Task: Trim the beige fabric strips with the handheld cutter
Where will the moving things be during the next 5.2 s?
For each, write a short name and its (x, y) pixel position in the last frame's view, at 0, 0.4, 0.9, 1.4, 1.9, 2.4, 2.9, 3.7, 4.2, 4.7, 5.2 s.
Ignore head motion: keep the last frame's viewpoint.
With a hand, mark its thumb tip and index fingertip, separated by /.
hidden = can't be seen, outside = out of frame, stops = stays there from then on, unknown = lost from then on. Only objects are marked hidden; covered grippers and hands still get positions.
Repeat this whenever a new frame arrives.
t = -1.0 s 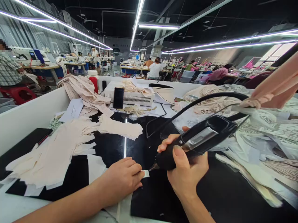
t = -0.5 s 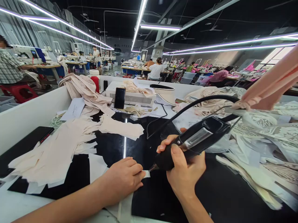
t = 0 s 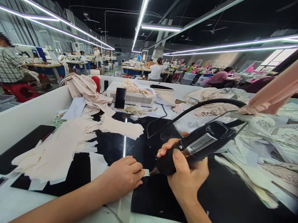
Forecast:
black handheld cutter: (195, 146) (193, 144) (192, 143) (193, 141) (182, 139) (190, 141) (187, 145) (204, 157) (209, 165) (210, 170) (190, 152)
beige fabric piece: (119, 195) (119, 199) (122, 196) (123, 198) (123, 198) (124, 198) (123, 198) (124, 196) (121, 191) (115, 173) (114, 171)
left hand: (142, 181)/(141, 175) (141, 182)/(142, 174) (133, 178)/(134, 176) (134, 178)/(134, 175) (134, 176)/(135, 175) (134, 179)/(135, 176) (134, 177)/(134, 176) (122, 180)/(133, 171) (119, 182)/(128, 183) (141, 206)/(138, 180) (143, 213)/(139, 180)
right hand: (172, 144)/(181, 136) (169, 140)/(180, 133) (169, 142)/(181, 133) (169, 138)/(181, 131) (161, 137)/(173, 129) (168, 138)/(179, 131) (165, 144)/(176, 134) (171, 153)/(186, 144) (172, 159)/(189, 150) (171, 163)/(190, 154) (163, 149)/(176, 139)

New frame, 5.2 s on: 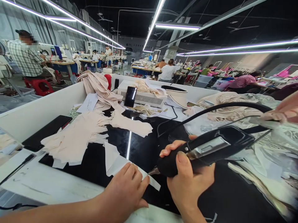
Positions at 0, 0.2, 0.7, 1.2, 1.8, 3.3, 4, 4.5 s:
black handheld cutter: (204, 151) (199, 149) (188, 144) (183, 144) (176, 138) (215, 163) stops
beige fabric piece: (121, 164) (121, 164) (120, 163) (119, 160) (122, 161) (127, 169) (122, 167) (122, 164)
left hand: (147, 207)/(145, 176) (147, 207)/(146, 176) (143, 206)/(145, 178) (142, 197)/(145, 175) (139, 197)/(140, 177) (129, 172)/(130, 166) (142, 191)/(144, 194) (140, 187)/(142, 183)
right hand: (176, 145)/(189, 138) (172, 144)/(186, 137) (164, 139)/(177, 133) (159, 140)/(172, 134) (154, 136)/(167, 128) (181, 158)/(192, 146) stops

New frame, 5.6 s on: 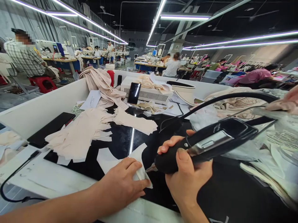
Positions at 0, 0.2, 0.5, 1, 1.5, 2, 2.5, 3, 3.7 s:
black handheld cutter: (205, 145) (206, 147) (219, 156) (221, 157) (216, 152) (204, 146) (204, 147) (209, 147) (203, 137)
beige fabric piece: (126, 161) (125, 168) (129, 176) (128, 176) (129, 179) (129, 181) (128, 191) (128, 190) (129, 187)
left hand: (145, 189)/(149, 181) (149, 203)/(150, 183) (151, 200)/(146, 185) (143, 191)/(142, 179) (144, 195)/(145, 179) (144, 195)/(145, 179) (138, 171)/(143, 168) (132, 172)/(138, 171) (133, 172)/(139, 171)
right hand: (175, 142)/(188, 133) (176, 144)/(188, 135) (179, 152)/(191, 139) (179, 152)/(192, 139) (178, 148)/(191, 137) (171, 142)/(184, 133) (170, 144)/(184, 134) (170, 143)/(185, 134) (162, 132)/(177, 125)

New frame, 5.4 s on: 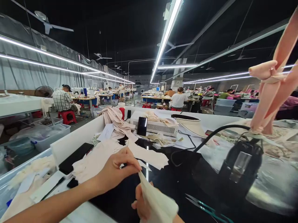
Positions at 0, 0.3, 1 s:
beige fabric piece: (156, 199) (140, 172) (146, 157)
left hand: (143, 167)/(140, 171) (133, 152)/(130, 157) (133, 145)/(134, 144)
right hand: (150, 180)/(134, 198) (140, 157)/(142, 167) (153, 152)/(152, 149)

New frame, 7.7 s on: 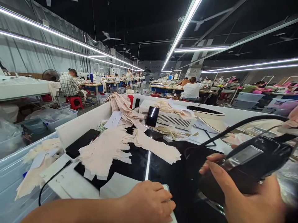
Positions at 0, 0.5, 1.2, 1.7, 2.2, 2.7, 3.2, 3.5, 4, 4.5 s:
black handheld cutter: (249, 162) (214, 158) (214, 159) (212, 159) (211, 159) (211, 159) (211, 160) (210, 160) (209, 159) (205, 160)
beige fabric piece: (130, 189) (131, 197) (129, 196) stops
left hand: (171, 214)/(166, 206) (170, 220)/(165, 216) (171, 217)/(167, 214) (169, 215)/(166, 211) (169, 219)/(169, 206) (172, 217)/(170, 206) (171, 218)/(168, 206) (172, 216)/(168, 206) (170, 217)/(167, 209) (168, 216)/(165, 208)
right hand: (203, 156)/(220, 159) (192, 153)/(202, 151) (192, 154)/(200, 145) (190, 156)/(197, 148) (188, 155)/(196, 148) (189, 155)/(197, 147) (189, 156)/(197, 152) (187, 155)/(196, 151) (186, 154)/(195, 148) (183, 156)/(191, 150)

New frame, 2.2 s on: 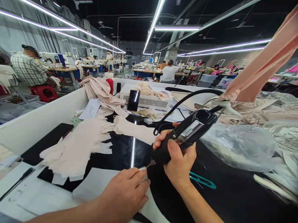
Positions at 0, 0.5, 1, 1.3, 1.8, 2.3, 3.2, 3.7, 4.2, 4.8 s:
black handheld cutter: (185, 136) (185, 136) (185, 136) (184, 136) (183, 136) (180, 137) (197, 136) (232, 162) (242, 172) (244, 175)
beige fabric piece: (112, 182) (112, 182) (112, 182) (112, 182) (112, 182) (113, 182) (111, 176) stops
left hand: (149, 191)/(149, 180) (151, 191)/(149, 180) (150, 191)/(148, 180) (151, 189)/(148, 180) (150, 189)/(147, 183) (148, 189)/(146, 183) (143, 177)/(142, 169) (150, 195)/(154, 192) (158, 215)/(156, 201) (158, 215)/(157, 200)
right hand: (165, 135)/(172, 127) (166, 135)/(173, 125) (165, 136)/(172, 130) (164, 135)/(172, 129) (163, 135)/(171, 127) (161, 137)/(168, 129) (169, 139)/(179, 130) (196, 156)/(205, 145) (202, 166)/(210, 154) (204, 168)/(210, 156)

